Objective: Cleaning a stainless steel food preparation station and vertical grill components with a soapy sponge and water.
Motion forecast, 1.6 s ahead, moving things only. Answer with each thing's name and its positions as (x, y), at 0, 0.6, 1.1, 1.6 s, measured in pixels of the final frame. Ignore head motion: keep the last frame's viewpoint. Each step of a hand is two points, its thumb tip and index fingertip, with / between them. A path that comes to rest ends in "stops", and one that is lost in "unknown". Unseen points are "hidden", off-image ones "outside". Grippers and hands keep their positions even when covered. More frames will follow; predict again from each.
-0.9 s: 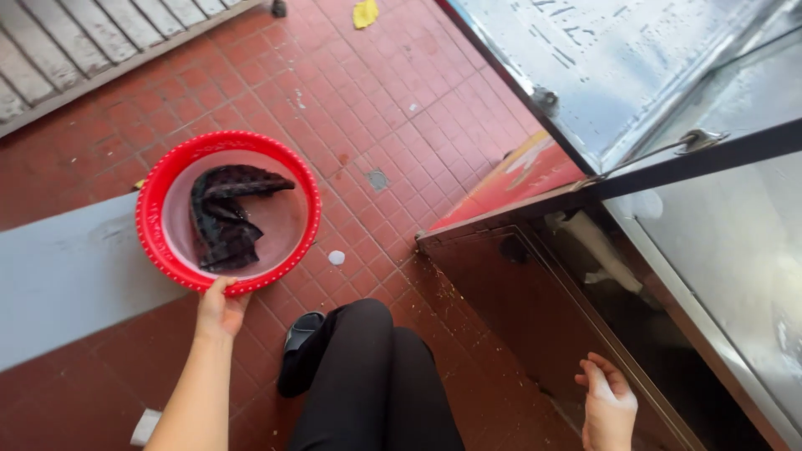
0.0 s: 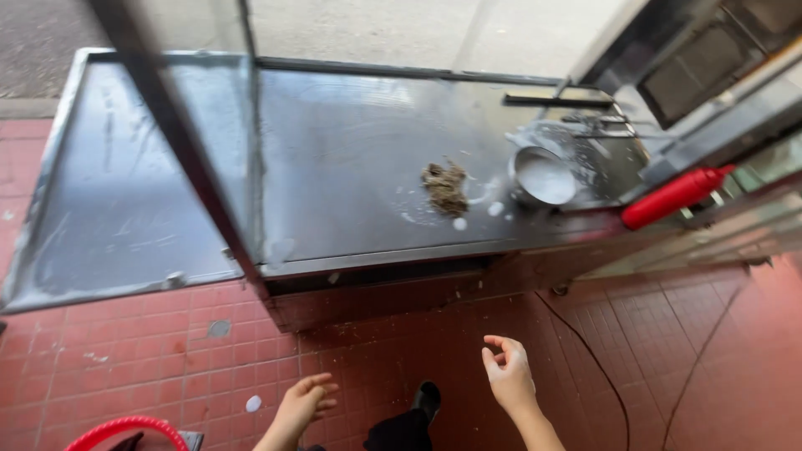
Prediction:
brown fibrous scrubbing pad: (444, 188) (444, 188) (444, 188) (444, 158)
left hand: (320, 389)/(327, 377) (455, 265)/(456, 257) (419, 203)/(417, 199) (426, 170)/(422, 167)
right hand: (484, 351)/(486, 340) (546, 270)/(538, 253) (461, 194)/(459, 166) (465, 143)/(465, 140)

